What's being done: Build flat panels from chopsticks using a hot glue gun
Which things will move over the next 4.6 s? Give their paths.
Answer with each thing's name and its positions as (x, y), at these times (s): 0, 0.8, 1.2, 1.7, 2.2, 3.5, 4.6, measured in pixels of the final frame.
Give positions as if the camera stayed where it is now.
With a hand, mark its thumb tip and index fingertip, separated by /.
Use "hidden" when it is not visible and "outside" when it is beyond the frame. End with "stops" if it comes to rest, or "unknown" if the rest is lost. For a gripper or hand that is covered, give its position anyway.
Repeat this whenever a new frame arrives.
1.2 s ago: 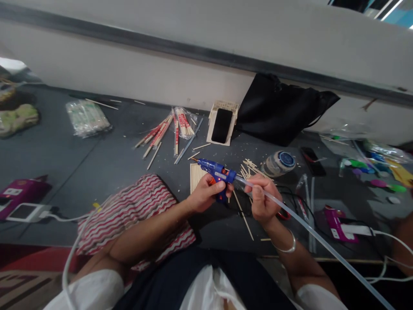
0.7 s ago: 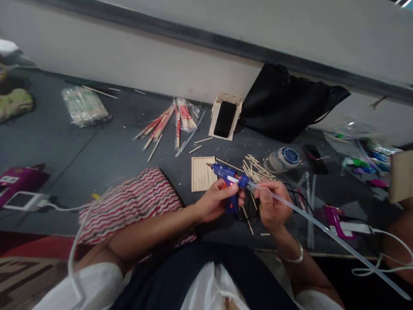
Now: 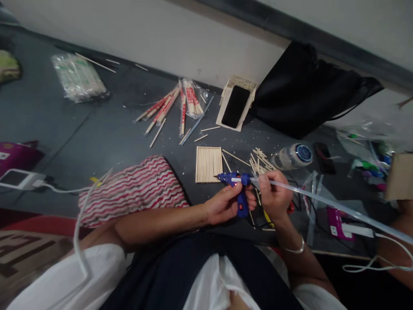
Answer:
blue hot glue gun: (237, 183) (232, 178) (232, 178) (232, 178) (231, 178) (232, 177) (248, 170)
long translucent glue stick: (329, 203) (310, 165) (311, 162) (310, 161) (309, 160) (310, 158) hidden
left hand: (242, 184)/(252, 190) (238, 174)/(246, 181) (238, 175)/(246, 181) (237, 175)/(246, 182) (237, 174)/(244, 181) (237, 175)/(245, 182) (225, 181)/(211, 188)
right hand: (262, 174)/(261, 184) (250, 161)/(252, 171) (249, 161)/(251, 171) (248, 161)/(250, 170) (247, 161)/(249, 169) (244, 162)/(248, 170) (247, 168)/(245, 177)

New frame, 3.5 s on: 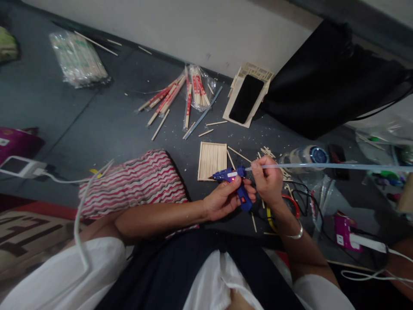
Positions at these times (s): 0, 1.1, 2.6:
blue hot glue gun: (236, 178) (255, 172) (253, 165)
left hand: (243, 176)/(250, 184) (229, 181)/(214, 187) (213, 153)/(205, 128)
right hand: (252, 163)/(254, 172) (255, 170)/(250, 179) (252, 168)/(249, 165)

